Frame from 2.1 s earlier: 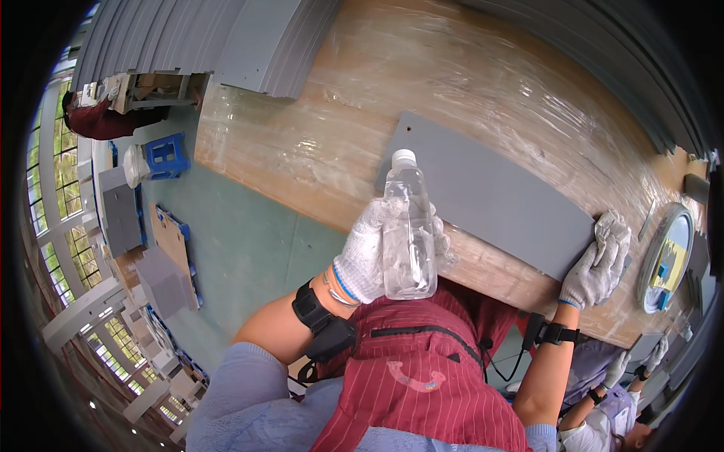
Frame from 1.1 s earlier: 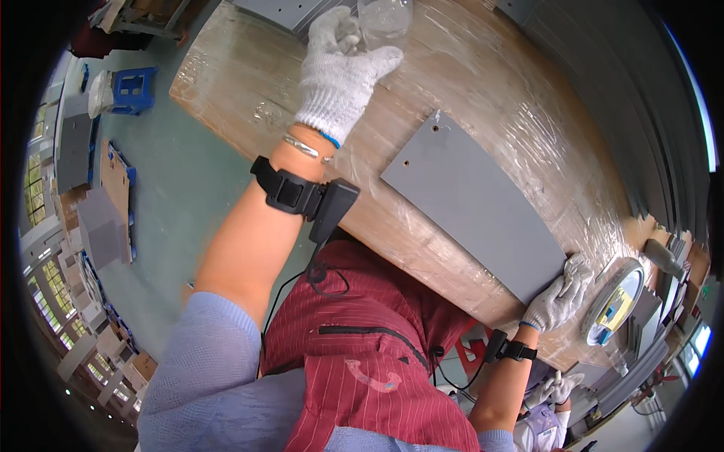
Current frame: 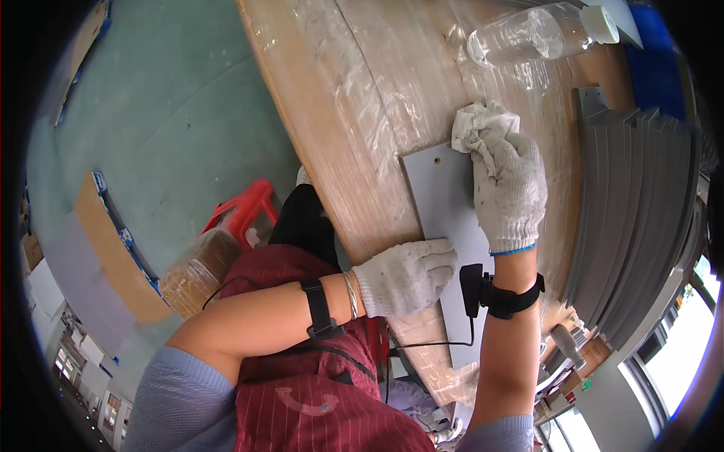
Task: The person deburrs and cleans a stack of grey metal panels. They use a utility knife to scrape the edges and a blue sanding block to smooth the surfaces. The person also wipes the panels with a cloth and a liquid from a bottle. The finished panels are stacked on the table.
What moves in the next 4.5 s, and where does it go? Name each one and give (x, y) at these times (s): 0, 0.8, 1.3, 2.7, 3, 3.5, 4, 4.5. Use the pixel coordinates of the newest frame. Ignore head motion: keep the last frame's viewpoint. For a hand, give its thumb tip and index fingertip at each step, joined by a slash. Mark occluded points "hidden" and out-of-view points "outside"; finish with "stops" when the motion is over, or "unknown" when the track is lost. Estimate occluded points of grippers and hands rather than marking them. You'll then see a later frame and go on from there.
grey panel with curved edge: (462, 237) (457, 289) (461, 268) (436, 268) (421, 283) (402, 294) (404, 285) (460, 308)
white wiping cloth: (482, 128) (422, 163) (431, 140) (450, 335) (451, 348) (426, 351) (460, 330) (498, 364)
left hand: (430, 290)/(444, 274) (426, 292)/(443, 275) (425, 291)/(441, 277) (474, 233)/(497, 219) (437, 272)/(478, 250) (300, 234)/(401, 188) (351, 220)/(408, 226) (407, 187)/(438, 183)
right hand: (481, 153)/(483, 139) (444, 188)/(438, 170) (447, 167)/(448, 153) (454, 353)/(464, 353) (452, 360)/(457, 361) (424, 363)/(427, 363) (461, 369)/(480, 371) (500, 374)/(504, 374)

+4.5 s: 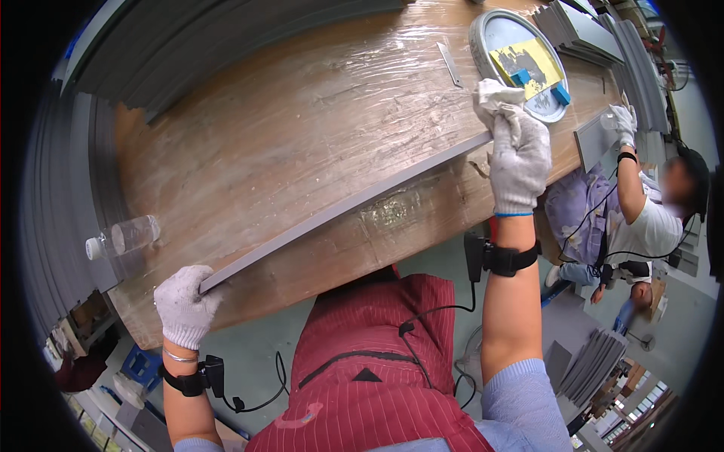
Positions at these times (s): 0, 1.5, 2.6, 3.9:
grey panel with curved edge: (348, 205) (315, 213) (337, 210) (330, 212)
white wiping cloth: (497, 102) (380, 146) (249, 106) (249, 106)
metal utility knife blade: (449, 64) (449, 64) (447, 49) (360, 172)
left hand: (218, 290)/(208, 278) (196, 250)/(193, 248) (193, 258)/(190, 255) (189, 256)/(185, 259)
right hand: (486, 120)/(491, 110) (370, 142)/(374, 121) (450, 64)/(449, 52) (373, 180)/(358, 162)

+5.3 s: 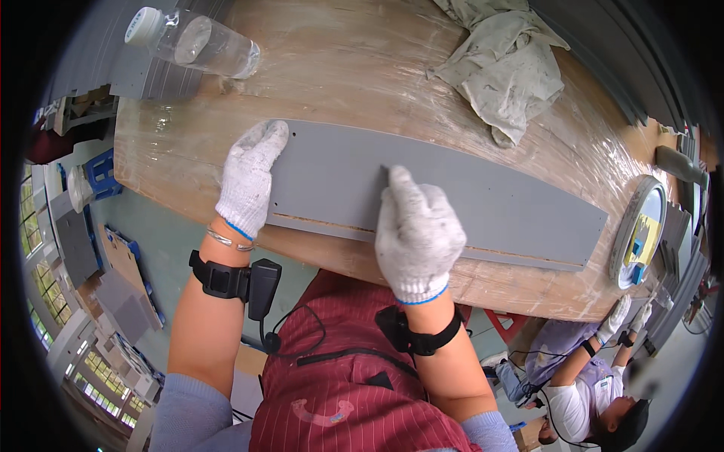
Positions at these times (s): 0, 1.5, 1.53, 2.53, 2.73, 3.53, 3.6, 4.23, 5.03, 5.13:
grey panel with curved edge: (441, 186) (442, 190) (444, 188) (458, 199) (457, 201) (466, 199) (465, 200) stops
metal utility knife blade: (386, 176) (267, 141) (267, 139) (520, 244) (511, 245) (552, 270) (543, 269) (550, 273) (544, 270) (554, 273)
left hand: (283, 127)/(278, 122) (247, 98)/(304, 118) (246, 98)/(304, 118) (245, 100)/(258, 107) (243, 100)/(256, 107) (229, 95)/(243, 101) stops
right hand: (394, 194)/(395, 169) (305, 146)/(300, 125) (302, 151)/(298, 130) (511, 254)/(526, 243) (498, 257)/(515, 244) (549, 280)/(562, 272) (539, 280)/(553, 269) (544, 281)/(558, 272) stops

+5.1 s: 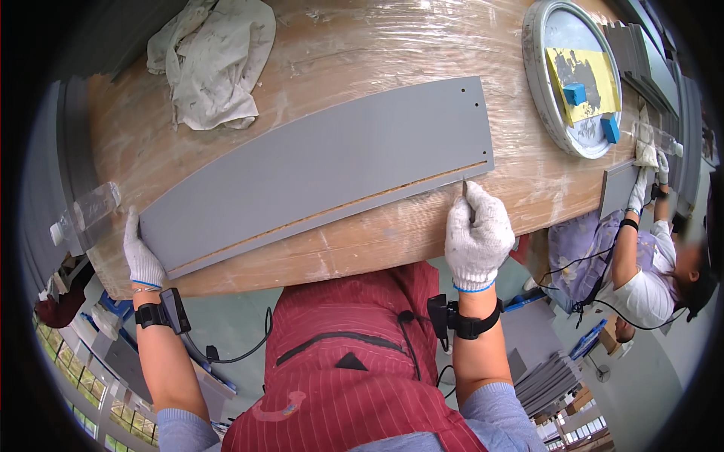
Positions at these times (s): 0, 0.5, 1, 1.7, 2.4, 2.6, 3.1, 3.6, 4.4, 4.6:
clear plastic bottle with white cap: (88, 211) (88, 211) (88, 211) (88, 211) (88, 211) (88, 211) (88, 211) (88, 211) (126, 203) (243, 233)
grey panel with curved edge: (322, 172) (322, 171) (321, 170) (325, 164) (321, 164) (317, 167) (306, 183) (325, 162) stops
metal utility knife blade: (465, 189) (457, 185) (471, 187) (448, 190) (464, 182) (425, 152) (415, 127) (350, 123) (378, 238) (420, 253)
left hand: (133, 210)/(145, 204) (134, 208)/(148, 203) (137, 206)/(152, 201) (136, 205)/(149, 199) (135, 206)/(148, 203) (134, 207)/(148, 203) (135, 214)/(147, 203) (125, 248)/(144, 232) (153, 225)/(139, 179) (234, 260)/(234, 199)
right hand: (456, 202)/(462, 185) (458, 195)/(461, 181) (463, 196)/(471, 180) (449, 199)/(457, 185) (453, 192)/(464, 178) (419, 177)/(423, 156) (405, 144)/(409, 124) (330, 136)/(333, 118) (378, 248)/(384, 232) (414, 262)/(423, 249)

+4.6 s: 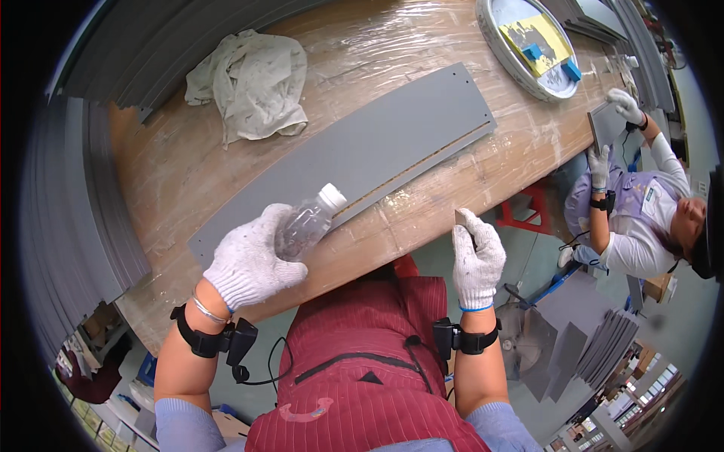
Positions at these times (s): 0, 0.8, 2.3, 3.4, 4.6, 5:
clear plastic bottle with white cap: (303, 227) (449, 176) (154, 177) stops
grey panel with curved edge: (351, 160) (351, 160) (351, 160) (337, 191) (368, 157) (351, 170)
white wiping cloth: (253, 86) (253, 86) (253, 86) (253, 86) (354, 162) (478, 104)
metal utility knife blade: (460, 218) (510, 221) (473, 149) hidden (349, 58) (349, 58)
left hand: (294, 265)/(283, 209) (399, 214)/(388, 168) (166, 175)/(141, 171) (201, 225)/(192, 215) (193, 223)/(185, 214) (193, 222)/(187, 213)
right hand: (458, 229)/(462, 213) (512, 226)/(516, 213) (472, 160)/(476, 143) (350, 38)/(348, 11) (359, 188)/(370, 170) (485, 100)/(489, 97)

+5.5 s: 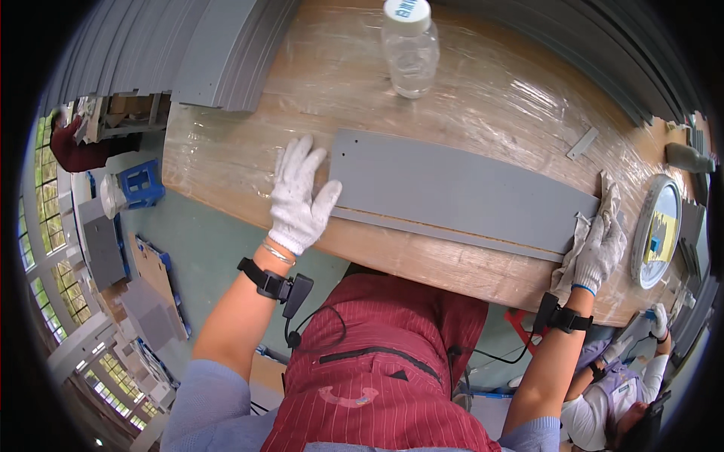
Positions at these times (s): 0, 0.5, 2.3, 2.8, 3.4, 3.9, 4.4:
grey panel with curved edge: (469, 198) (454, 193) (444, 182) stops
white wiping cloth: (595, 224) (277, 146) (518, 76) stops
metal utility knife blade: (583, 142) (583, 142) (585, 143) (589, 124) (351, 134) (355, 140) (346, 176)
left hand: (337, 180)/(325, 146) (339, 216)/(324, 170) (328, 214)/(316, 184) (335, 217)/(316, 182) (342, 220)/(320, 184) stops
right hand: (596, 219)/(603, 217) (297, 167)/(303, 154) (604, 119)/(610, 130) (593, 135)/(600, 139) (369, 150)/(360, 137) (376, 153)/(365, 141) (365, 171)/(353, 160)

